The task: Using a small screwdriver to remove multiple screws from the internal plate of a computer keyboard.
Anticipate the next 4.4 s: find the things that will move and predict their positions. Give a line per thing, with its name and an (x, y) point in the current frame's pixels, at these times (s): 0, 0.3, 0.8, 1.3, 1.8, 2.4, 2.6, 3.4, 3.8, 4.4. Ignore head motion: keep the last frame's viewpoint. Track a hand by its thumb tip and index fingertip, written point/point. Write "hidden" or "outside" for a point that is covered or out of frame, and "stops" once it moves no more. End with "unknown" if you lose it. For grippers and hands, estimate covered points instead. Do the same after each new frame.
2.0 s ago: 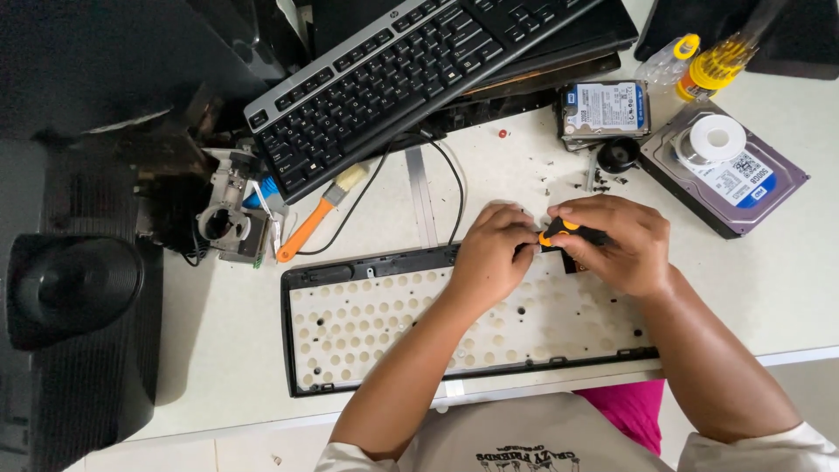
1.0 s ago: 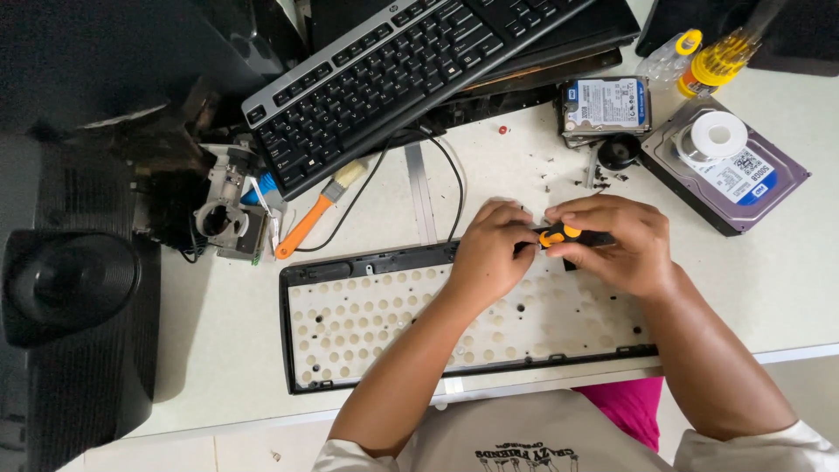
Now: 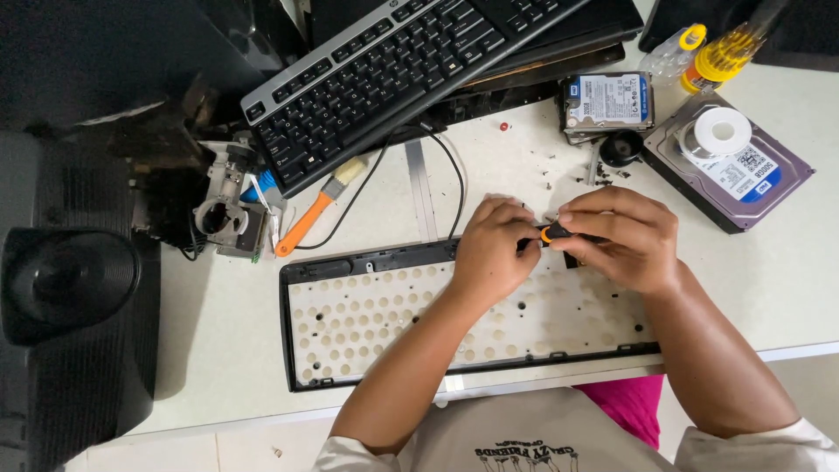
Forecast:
orange and black screwdriver: (556, 233) (556, 236) (558, 244) (550, 241) (554, 239) (573, 238) (558, 248) (630, 185) (625, 183) (631, 185)
right hand: (554, 238)/(559, 219) (557, 240)/(552, 226) (544, 264)/(556, 241) (552, 264)/(554, 251) (561, 256)/(558, 238) (550, 240)/(572, 231) (543, 254)/(544, 244) (635, 180)/(670, 158) (626, 179)/(668, 148) (633, 178)/(672, 152)

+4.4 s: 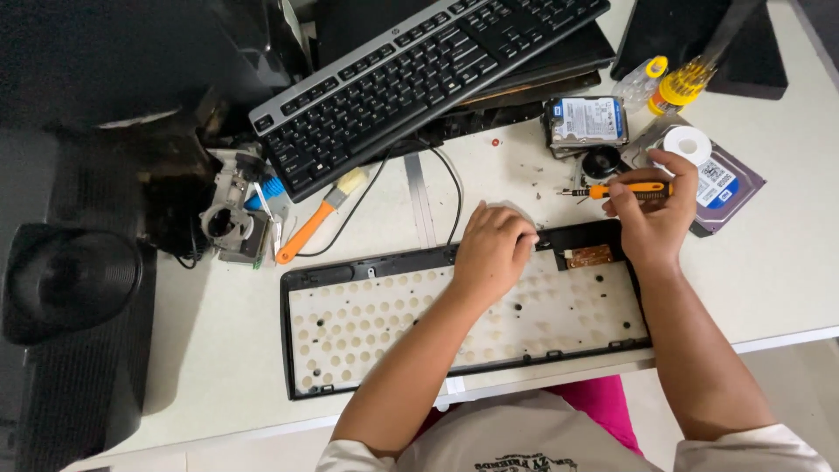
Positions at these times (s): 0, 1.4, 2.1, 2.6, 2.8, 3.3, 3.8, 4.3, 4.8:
orange and black screwdriver: (616, 190) (612, 178) (603, 178) (602, 175) (597, 176) (568, 214) (650, 165) (627, 181) (618, 180)
left hand: (536, 237)/(529, 238) (521, 230)/(526, 205) (526, 236)/(529, 209) (528, 234)/(532, 210) (529, 235)/(532, 209) (519, 219)/(524, 210) stops
right hand: (618, 184)/(651, 160) (609, 180)/(620, 168) (600, 181)/(611, 171) (599, 180)/(609, 168) (596, 183)/(603, 170) (585, 222)/(589, 220) (665, 163)/(685, 156) (632, 178)/(645, 166) (620, 182)/(626, 170)

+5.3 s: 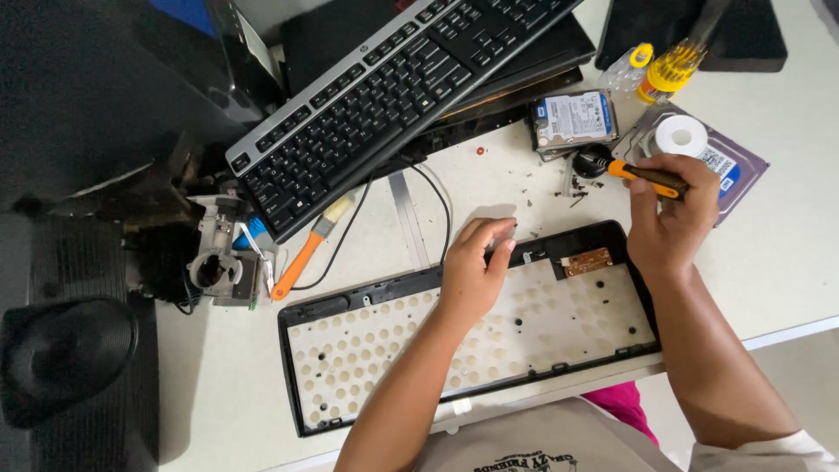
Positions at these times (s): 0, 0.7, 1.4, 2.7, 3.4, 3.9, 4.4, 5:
orange and black screwdriver: (638, 177) hidden hidden hidden (543, 230) (539, 235) (534, 239) (539, 250)
left hand: (508, 239)/(512, 223) (517, 246)/(521, 229) (510, 258)/(517, 251) (518, 263)/(518, 251) stops
right hand: (645, 176)/(660, 164) (570, 173)/(571, 169) (533, 254)/(535, 254) (530, 250)/(532, 241) (537, 228)/(529, 215) (536, 228)/(530, 224) (528, 235)/(523, 235) (519, 258)/(517, 241)

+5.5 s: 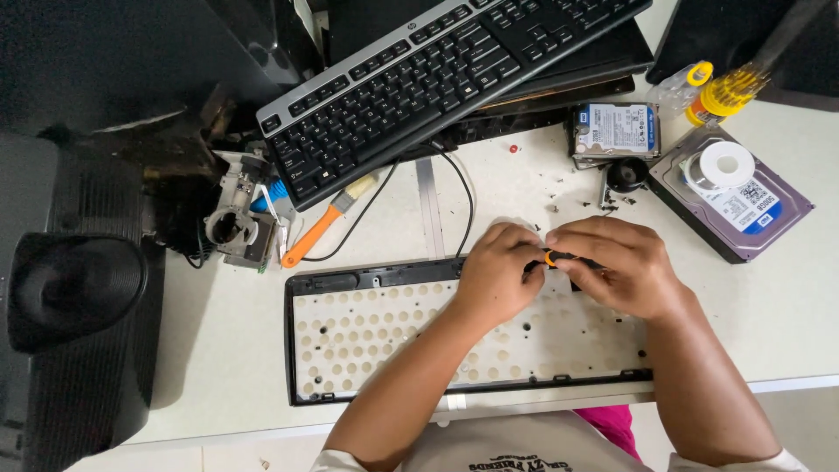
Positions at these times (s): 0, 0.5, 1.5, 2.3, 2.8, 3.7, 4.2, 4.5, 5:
orange and black screwdriver: (561, 258) (564, 258) (569, 259) (567, 255) (577, 256) (604, 227) (607, 218) (682, 188) (689, 178)
right hand: (557, 257)/(549, 244) (555, 267)/(550, 245) (580, 256)/(559, 245) (564, 266)/(567, 247) (571, 270)/(563, 239) (612, 226)/(630, 198) (609, 209)/(631, 189) (719, 173)/(746, 157) (718, 168)/(747, 153)

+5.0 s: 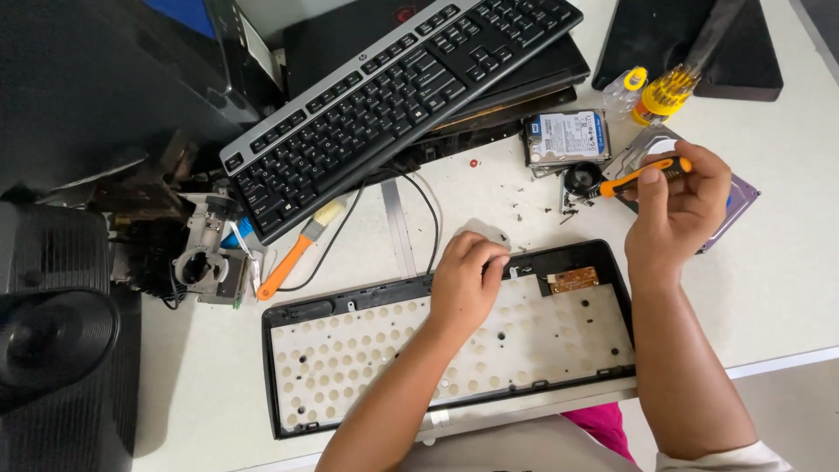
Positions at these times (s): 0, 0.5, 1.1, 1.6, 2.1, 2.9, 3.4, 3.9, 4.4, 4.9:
orange and black screwdriver: (632, 178) (632, 174) (597, 180) (602, 192) (541, 225) (540, 223) (537, 225) (544, 223) (530, 243) (526, 269)
left hand: (502, 255)/(503, 255) (490, 251)/(499, 229) (494, 257)/(503, 236) (491, 257)/(503, 236) (485, 266)/(510, 241) (505, 275)/(516, 241) (506, 275)/(517, 246) (509, 272)/(514, 245) (509, 271)/(512, 244) (508, 272)/(514, 251)
right hand: (655, 167)/(680, 151) (640, 164)/(662, 145) (593, 176)/(612, 151) (602, 181)/(626, 163) (550, 211)/(556, 183) (549, 205)/(553, 179) (545, 206)/(545, 182) (553, 208)/(558, 178) (522, 241)/(528, 212) (518, 271)/(517, 248)

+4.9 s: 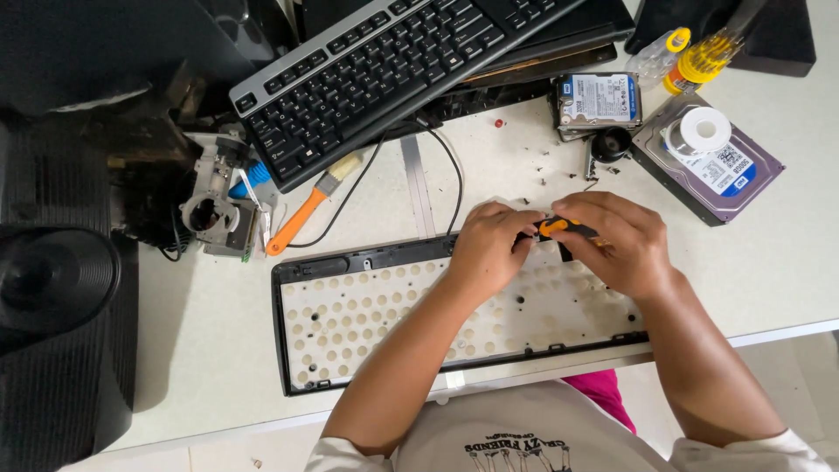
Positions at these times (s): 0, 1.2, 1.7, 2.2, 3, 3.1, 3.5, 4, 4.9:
orange and black screwdriver: (561, 228) (559, 229) (578, 225) (584, 220) (585, 221) (583, 222) (581, 226) (590, 228) (581, 231)
left hand: (528, 237)/(538, 215) (528, 239)/(537, 217) (527, 238)/(539, 217) (526, 240)/(545, 220) (528, 241)/(544, 214) (531, 238)/(541, 215) (534, 238)/(542, 219) (535, 237)/(541, 233) (535, 235)/(541, 229)
right hand: (551, 231)/(555, 205) (572, 233)/(577, 207) (600, 228)/(614, 198) (616, 208)/(625, 187) (612, 223)/(619, 203) (604, 226)/(617, 199) (595, 232)/(604, 206) (612, 239)/(620, 210) (593, 241)/(600, 217)

